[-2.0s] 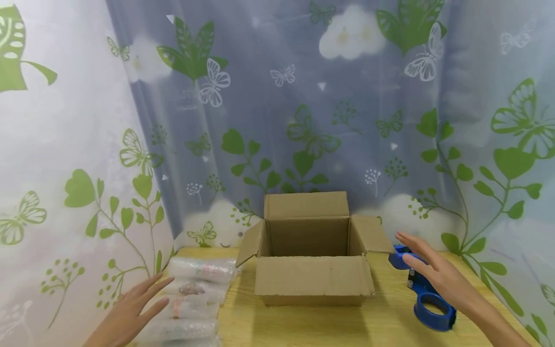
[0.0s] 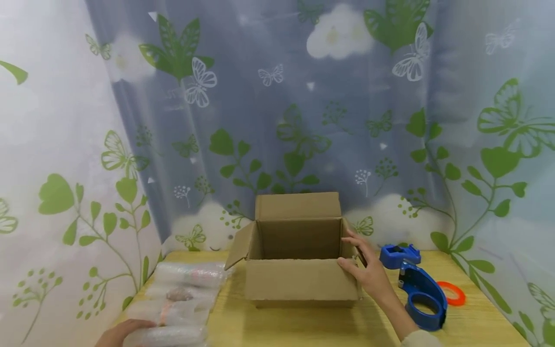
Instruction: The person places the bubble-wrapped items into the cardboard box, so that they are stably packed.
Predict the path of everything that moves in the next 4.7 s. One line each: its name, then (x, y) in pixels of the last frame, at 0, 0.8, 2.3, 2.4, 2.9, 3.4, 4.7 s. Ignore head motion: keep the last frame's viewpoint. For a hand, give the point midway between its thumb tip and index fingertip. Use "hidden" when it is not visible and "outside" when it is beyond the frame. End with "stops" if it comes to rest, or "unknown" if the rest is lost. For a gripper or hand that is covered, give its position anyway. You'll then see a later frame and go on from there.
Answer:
bubble-wrapped white cylinder: (165, 337) (182, 299) (259, 232) (264, 232) (284, 227) (297, 237) hidden
left hand: (160, 326) (177, 292) (245, 228) (251, 227) (272, 222) (286, 233) (292, 246)

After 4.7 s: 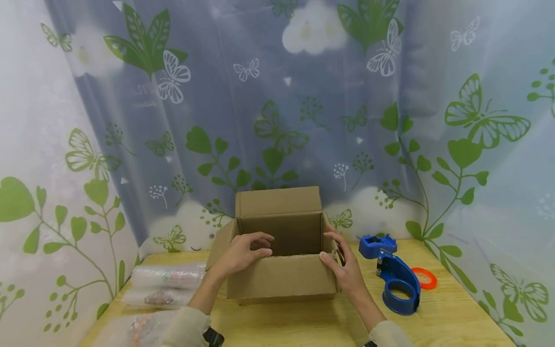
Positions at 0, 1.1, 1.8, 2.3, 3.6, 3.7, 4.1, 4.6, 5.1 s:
left hand: (274, 243) (265, 234) (228, 235) (214, 260) (159, 314) (156, 317) (149, 332) outside outside

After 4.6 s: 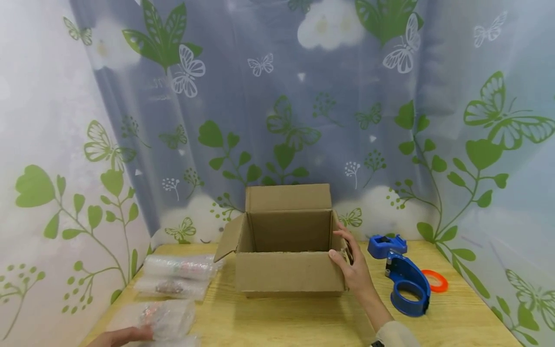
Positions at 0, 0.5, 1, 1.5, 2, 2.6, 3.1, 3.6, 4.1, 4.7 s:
bubble-wrapped pale blue cylinder: (165, 343) (165, 343) (164, 344) (163, 344) (162, 335) (161, 324) (169, 299) (186, 276) (207, 257) (231, 238)

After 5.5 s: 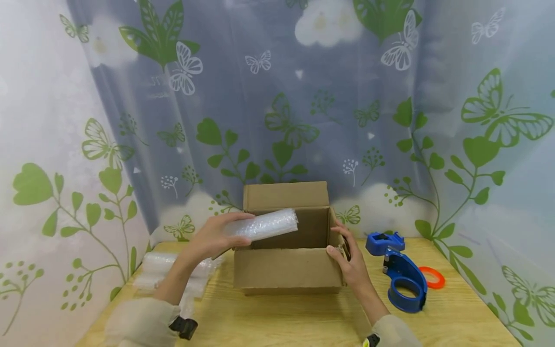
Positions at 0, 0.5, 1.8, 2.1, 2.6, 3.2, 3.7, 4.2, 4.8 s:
bubble-wrapped pale blue cylinder: (262, 227) (277, 225) (290, 234) (290, 236) (290, 237) (292, 248) stops
left hand: (255, 226) (270, 224) (284, 232) (284, 232) (284, 232) (283, 229) (282, 225) (269, 224) (226, 224)

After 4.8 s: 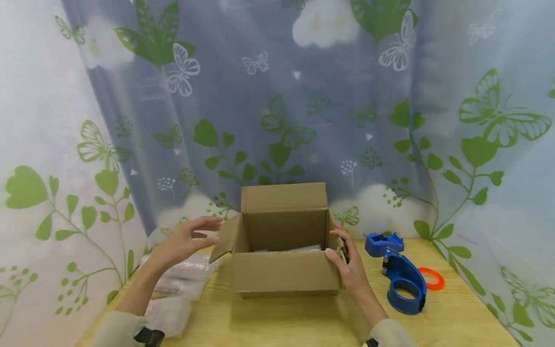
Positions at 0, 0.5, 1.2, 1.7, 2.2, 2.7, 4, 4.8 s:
bubble-wrapped bottle with pink band: (157, 316) (157, 316) (157, 316) (157, 316) (157, 316) (150, 316) (155, 311) (156, 278)
left hand: (224, 226) (195, 238) (176, 266) (169, 286) (160, 297) (157, 303) (161, 303) (160, 275)

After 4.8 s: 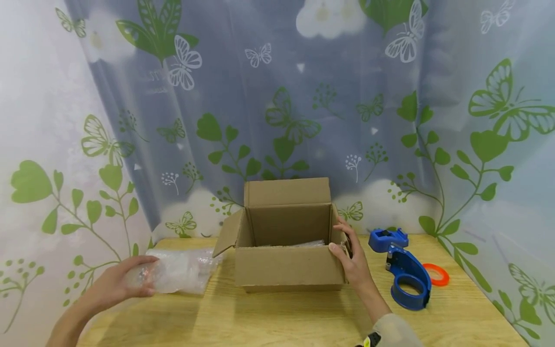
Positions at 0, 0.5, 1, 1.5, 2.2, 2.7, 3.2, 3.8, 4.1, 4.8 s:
bubble-wrapped bottle with pink band: (160, 274) (167, 265) (181, 247) (209, 228) (257, 220) (280, 222) (290, 230) (293, 234) stops
left hand: (164, 269) (170, 257) (183, 242) (209, 226) (253, 218) (275, 219) (284, 226) (286, 232) stops

